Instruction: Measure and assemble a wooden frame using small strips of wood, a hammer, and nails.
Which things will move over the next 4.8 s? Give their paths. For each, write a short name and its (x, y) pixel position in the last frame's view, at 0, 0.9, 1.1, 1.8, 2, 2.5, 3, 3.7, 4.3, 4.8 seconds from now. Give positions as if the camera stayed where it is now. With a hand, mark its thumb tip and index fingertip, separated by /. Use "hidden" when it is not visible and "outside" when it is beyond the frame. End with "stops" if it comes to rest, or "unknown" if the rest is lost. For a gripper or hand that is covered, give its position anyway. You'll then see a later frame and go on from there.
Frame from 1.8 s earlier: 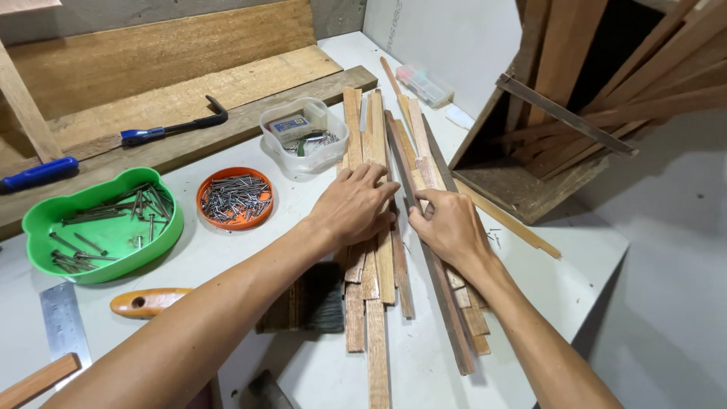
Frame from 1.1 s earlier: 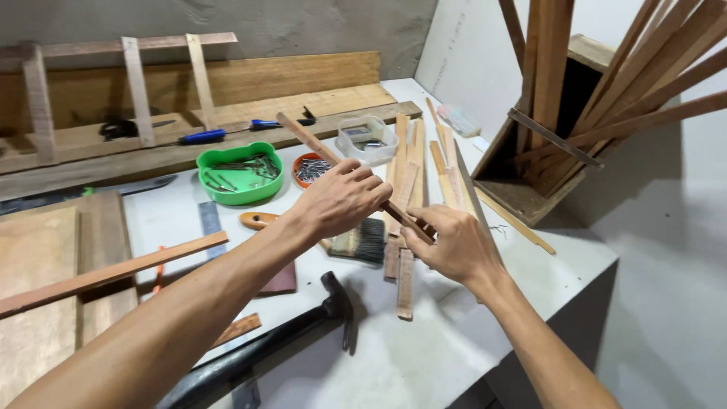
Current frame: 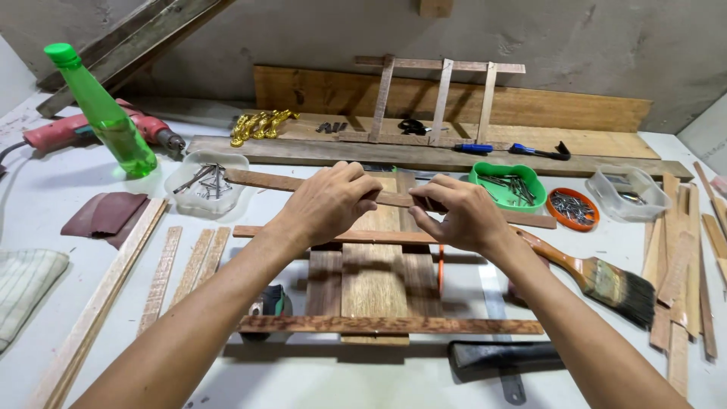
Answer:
long reddish-brown wooden strip: (390, 199) (364, 178) (364, 180) (362, 175) (360, 173) (362, 178) (359, 178) (362, 181) (359, 175) (358, 176)
left hand: (375, 206)/(373, 191) (347, 184)/(350, 175) (347, 184)/(350, 177) (345, 182)/(346, 174) (343, 181)/(351, 173) (346, 183)/(352, 180) (346, 185)/(351, 177) (354, 245)/(351, 232) (351, 188)/(352, 170) (351, 181)/(355, 178)
right hand: (416, 210)/(414, 195) (388, 184)/(384, 174) (387, 188)/(383, 176) (386, 181)/(385, 169) (387, 183)/(386, 173) (388, 187)/(388, 178) (387, 188)/(385, 175) (397, 245)/(407, 233) (384, 215)/(394, 180) (382, 216)/(394, 178)

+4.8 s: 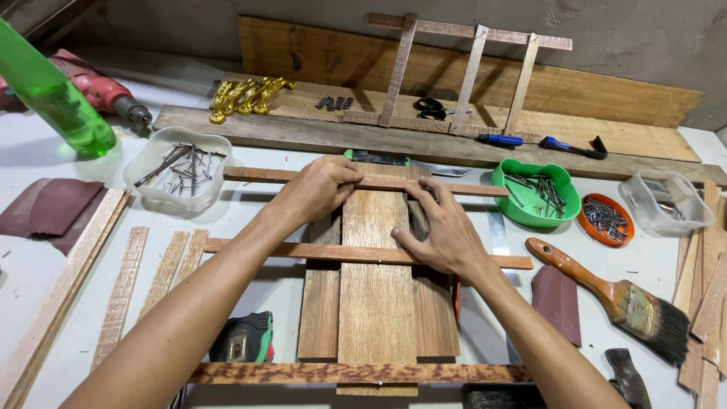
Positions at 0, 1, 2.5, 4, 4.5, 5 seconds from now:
small steel nail: hidden hidden hidden (667, 264) (672, 262) (701, 263)
left hand: (356, 184)/(361, 179) (354, 177)/(356, 178) (349, 187)/(358, 180) (652, 261)/(646, 256) (664, 255)/(657, 251) (690, 268)/(689, 261)
right hand: (394, 233)/(410, 186) (393, 232)/(407, 184) (394, 237)/(407, 190) (680, 273)/(675, 265) (685, 263)/(681, 261) (703, 270)/(702, 258)

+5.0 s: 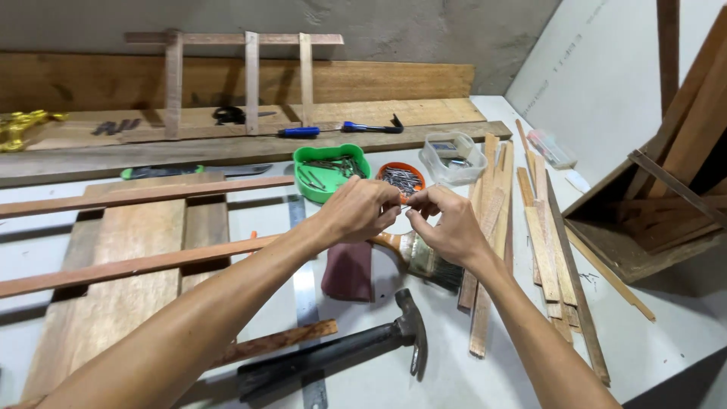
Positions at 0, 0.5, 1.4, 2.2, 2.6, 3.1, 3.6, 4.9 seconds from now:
small steel nail: (406, 207) (251, 229) (139, 188) (129, 194) (130, 195) (129, 195) (148, 181) hidden
left hand: (396, 213)/(396, 207) (246, 238)/(241, 234) (117, 205)/(117, 197) (119, 203)/(117, 200) (116, 201)/(114, 197) (121, 203)/(117, 202) (109, 195)/(108, 187) (373, 359)/(354, 323)
right hand: (410, 212)/(410, 202) (258, 234)/(259, 223) (145, 184)/(148, 180) (138, 190)/(147, 194) (139, 190)/(153, 200) (139, 192)/(153, 199) (150, 179)/(153, 176) (396, 356)/(386, 317)

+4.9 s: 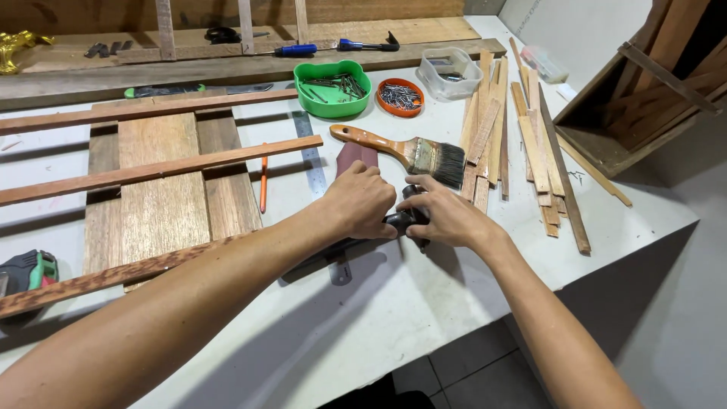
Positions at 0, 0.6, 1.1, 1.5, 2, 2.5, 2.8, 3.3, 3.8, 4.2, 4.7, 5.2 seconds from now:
claw hammer with black handle: (358, 241) (392, 214) (267, 185) (144, 204) (100, 177) (90, 162) (102, 159) (123, 159) (127, 157) (124, 145) (141, 169) (147, 176)
left hand: (390, 238)/(371, 211) (426, 226)/(411, 202) (286, 189)/(287, 166) (141, 204)/(142, 192) (67, 162)/(76, 156) (54, 106)/(65, 107) (57, 92)/(66, 76) (66, 96)/(78, 59) (64, 91)/(73, 48) (61, 80)/(62, 35) (69, 108)/(90, 76) (83, 121)/(100, 91)
right hand: (410, 236)/(399, 207) (450, 200)/(438, 180) (320, 177)/(305, 154) (173, 185)/(165, 163) (117, 110)/(109, 90) (148, 119)/(148, 103) (147, 118)/(153, 110) (144, 118)/(137, 109) (148, 120)/(144, 111) (148, 123)/(144, 98) (149, 127)/(147, 115) (146, 124)/(149, 112)

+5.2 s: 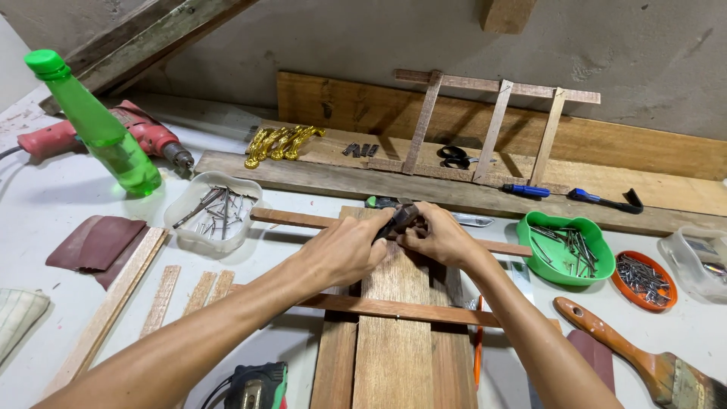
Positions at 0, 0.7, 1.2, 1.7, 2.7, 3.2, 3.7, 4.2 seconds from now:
claw hammer with black handle: (350, 252) (341, 252) (317, 262) (330, 294) (333, 311) stops
left hand: (375, 245)/(389, 213) (380, 227)/(385, 208) (354, 262)/(361, 240) (368, 321)/(360, 305) (578, 405)/(567, 368) (699, 355)/(685, 347) (690, 281)/(680, 283) (674, 275)/(666, 271)
right hand: (401, 240)/(405, 227) (401, 240)/(406, 228) (402, 243)/(405, 226) (422, 288)/(408, 268) (625, 385)/(616, 357) outside outside/(722, 292) (697, 288)/(698, 285)

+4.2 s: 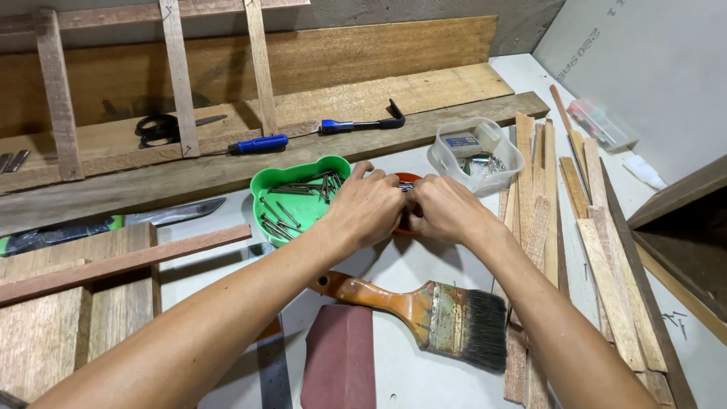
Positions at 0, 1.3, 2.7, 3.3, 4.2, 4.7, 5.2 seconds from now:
small steel nail: (407, 199) outside outside outside outside outside outside
left hand: (392, 211)/(388, 209) outside outside outside outside outside outside
right hand: (417, 217)/(420, 211) outside/(1, 373) outside outside outside outside outside

